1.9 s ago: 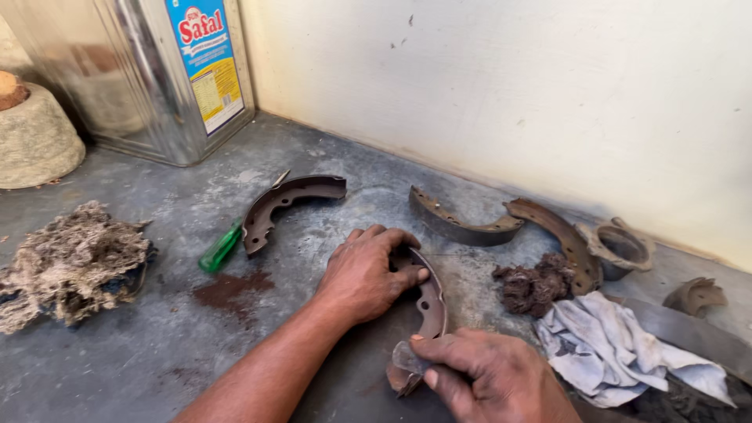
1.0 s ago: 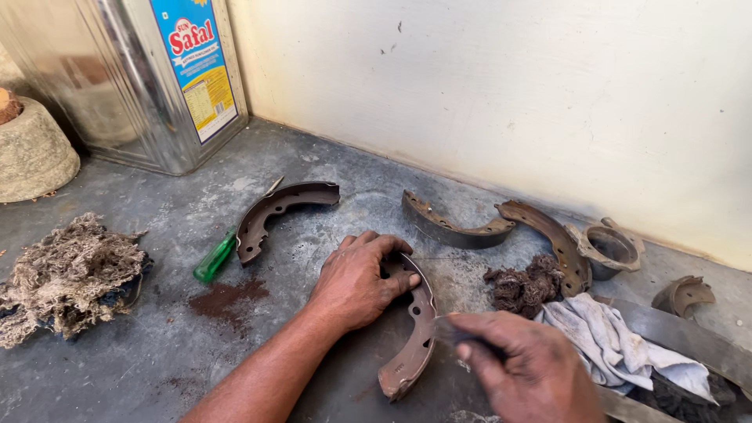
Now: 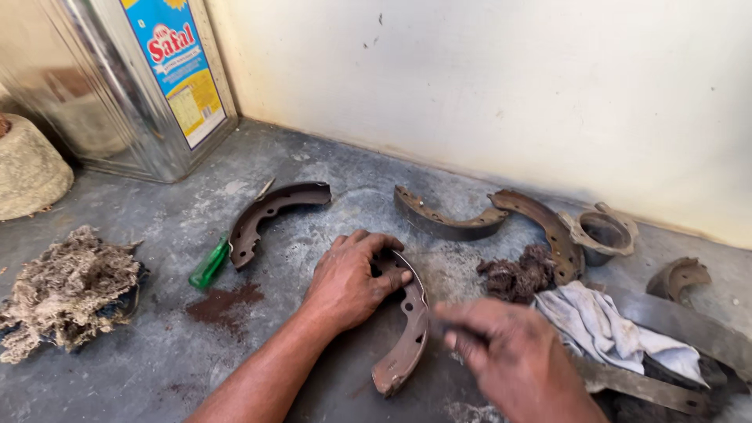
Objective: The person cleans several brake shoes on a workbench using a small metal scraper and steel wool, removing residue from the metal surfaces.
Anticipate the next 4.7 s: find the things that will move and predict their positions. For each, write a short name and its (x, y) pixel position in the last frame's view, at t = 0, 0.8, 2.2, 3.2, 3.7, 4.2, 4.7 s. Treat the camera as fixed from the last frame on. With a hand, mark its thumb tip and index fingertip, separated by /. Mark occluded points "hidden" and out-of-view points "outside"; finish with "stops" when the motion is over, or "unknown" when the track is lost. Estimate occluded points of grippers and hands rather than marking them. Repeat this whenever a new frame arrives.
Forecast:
curved rusty brake shoe: (417, 320) (419, 318) (419, 302) (412, 307) (415, 301) (413, 317) (419, 331)
long flat metal scraper: (444, 325) (433, 308) (431, 334) (449, 320) (402, 336) (426, 326) (451, 312)
left hand: (409, 279)/(395, 248) (410, 278)/(394, 247) (397, 262)/(380, 238) (405, 285)/(383, 223) (410, 289)/(399, 243) (412, 291)/(399, 241) (416, 295)/(415, 256)
right hand: (446, 333)/(433, 320) (445, 324)/(440, 297) (442, 345)/(433, 330) (465, 342)/(461, 313) (416, 346)/(405, 327) (435, 340)/(425, 314) (463, 322)/(452, 294)

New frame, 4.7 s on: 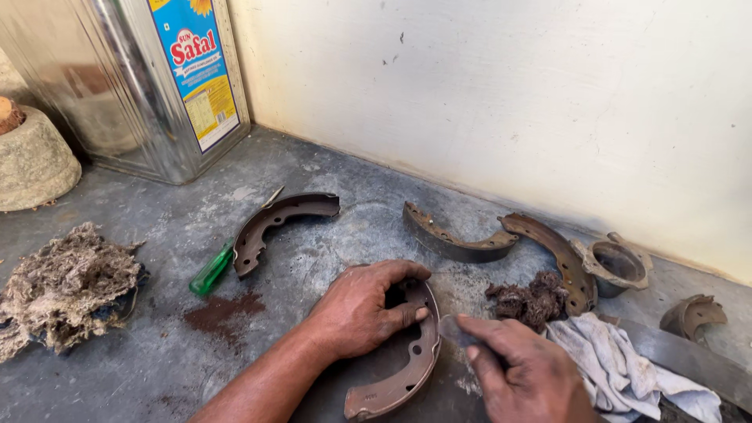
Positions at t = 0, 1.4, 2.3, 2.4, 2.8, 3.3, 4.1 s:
curved rusty brake shoe: (425, 352) (419, 362) (425, 357) (426, 362) (426, 372) stops
long flat metal scraper: (458, 334) (429, 345) (446, 337) (457, 326) (444, 311) (442, 320) (446, 323)
left hand: (425, 315)/(424, 274) (427, 317)/(424, 269) (419, 304)/(415, 270) (420, 307)/(418, 273) (423, 315)/(423, 283) (426, 326)/(426, 292) (423, 323)/(424, 290)
right hand: (471, 346)/(460, 316) (446, 351)/(438, 322) (458, 349)/(451, 327) (460, 341)/(458, 319) (461, 329)/(461, 303) (456, 327)/(458, 305) (457, 331)/(457, 308)

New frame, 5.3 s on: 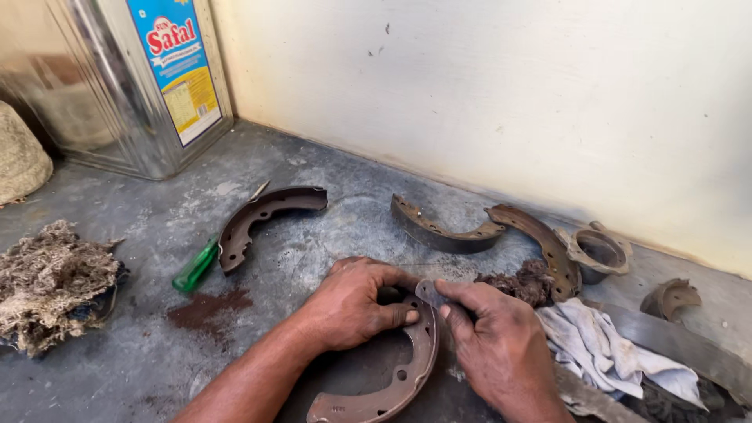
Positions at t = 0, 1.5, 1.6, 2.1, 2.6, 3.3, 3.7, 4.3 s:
curved rusty brake shoe: (416, 371) (410, 369) (412, 370) (412, 367) (412, 366) (403, 359) (400, 360) (396, 373)
long flat metal scraper: (432, 295) (430, 309) (431, 310) (431, 308) (432, 308) (436, 312) (434, 306) (438, 295)
left hand: (416, 320)/(418, 289) (411, 309)/(414, 277) (410, 311)/(416, 278) (422, 334)/(419, 274) (424, 329)/(417, 276) (419, 323)/(417, 268) (421, 328)/(422, 272) (419, 345)/(422, 283)
right hand: (447, 310)/(452, 288) (440, 322)/(442, 295) (440, 322)/(442, 294) (441, 319)/(441, 293) (445, 327)/(443, 305) (451, 328)/(450, 305) (445, 316)/(446, 290) (447, 306)/(450, 281)

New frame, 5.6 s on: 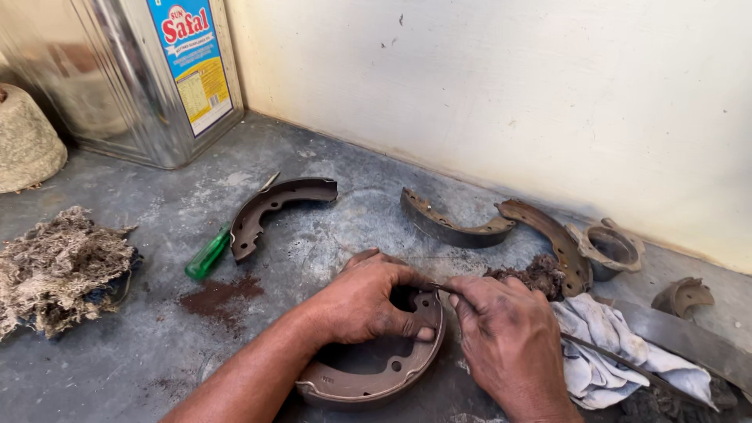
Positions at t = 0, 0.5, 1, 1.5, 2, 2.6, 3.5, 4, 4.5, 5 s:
curved rusty brake shoe: (407, 371) (404, 371) (402, 372) (408, 374) (408, 370) (409, 369) (410, 364) (409, 356) stops
long flat metal scraper: (447, 289) (457, 286) (445, 288) (466, 311) (448, 301) (447, 308) (444, 299) (441, 320) (440, 310) (443, 307)
left hand: (429, 343)/(429, 285) (428, 344)/(428, 284) (425, 342)/(432, 285) (427, 320)/(423, 290) (428, 319)/(442, 289) (427, 312)/(429, 287) (426, 307)/(426, 281) (419, 298)/(420, 275) stops
right hand: (459, 303)/(455, 289) (469, 294)/(464, 289) (458, 302)/(457, 291) (469, 321)/(474, 301) (452, 307)/(457, 290) (451, 317)/(456, 299) (448, 306)/(454, 291) (450, 321)/(452, 307) (453, 316)/(454, 299) (450, 312)/(453, 297)

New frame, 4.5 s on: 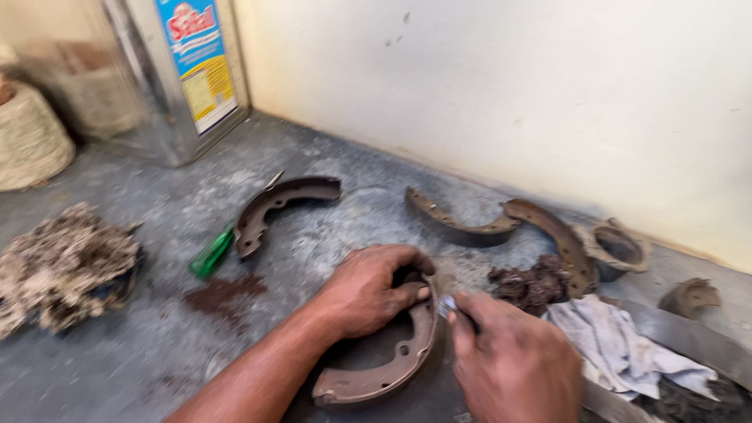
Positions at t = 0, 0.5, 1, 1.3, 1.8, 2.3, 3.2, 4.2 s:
curved rusty brake shoe: (416, 351) (419, 348) (419, 345) (416, 338) (420, 334) (421, 331) (423, 327) (422, 319)
left hand: (426, 293)/(426, 269) (428, 288)/(428, 267) (425, 285)/(426, 263) (420, 280)/(420, 255) (425, 294)/(440, 276) (423, 288)/(432, 274) (419, 280)/(425, 263) (412, 267)/(415, 250)
right hand: (460, 311)/(461, 295) (458, 308)/(461, 292) (451, 327)/(456, 307) (451, 321)/(454, 306) (451, 305)/(459, 290) (454, 307)/(456, 294) (456, 316)/(456, 311) (459, 318)/(466, 310)

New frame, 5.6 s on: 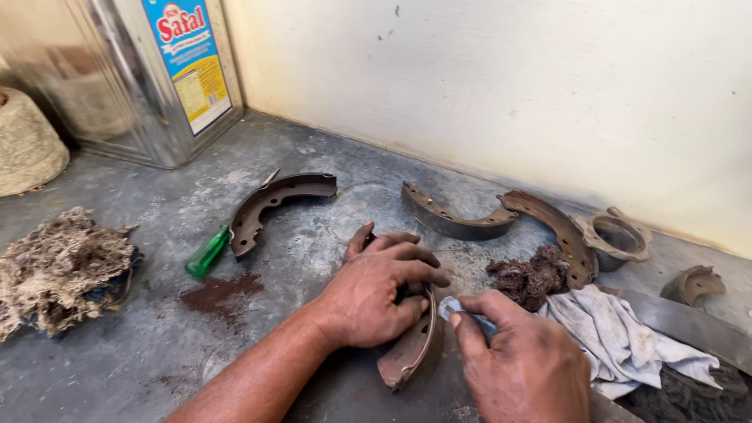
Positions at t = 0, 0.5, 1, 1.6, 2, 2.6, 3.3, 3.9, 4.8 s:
left hand: (417, 309)/(441, 283) (427, 309)/(438, 288) (430, 310)/(440, 287) (430, 312)/(439, 287) (427, 314)/(435, 287) (427, 312)/(437, 288) (426, 310)/(434, 285) (418, 296)/(424, 274) (426, 307)/(432, 278)

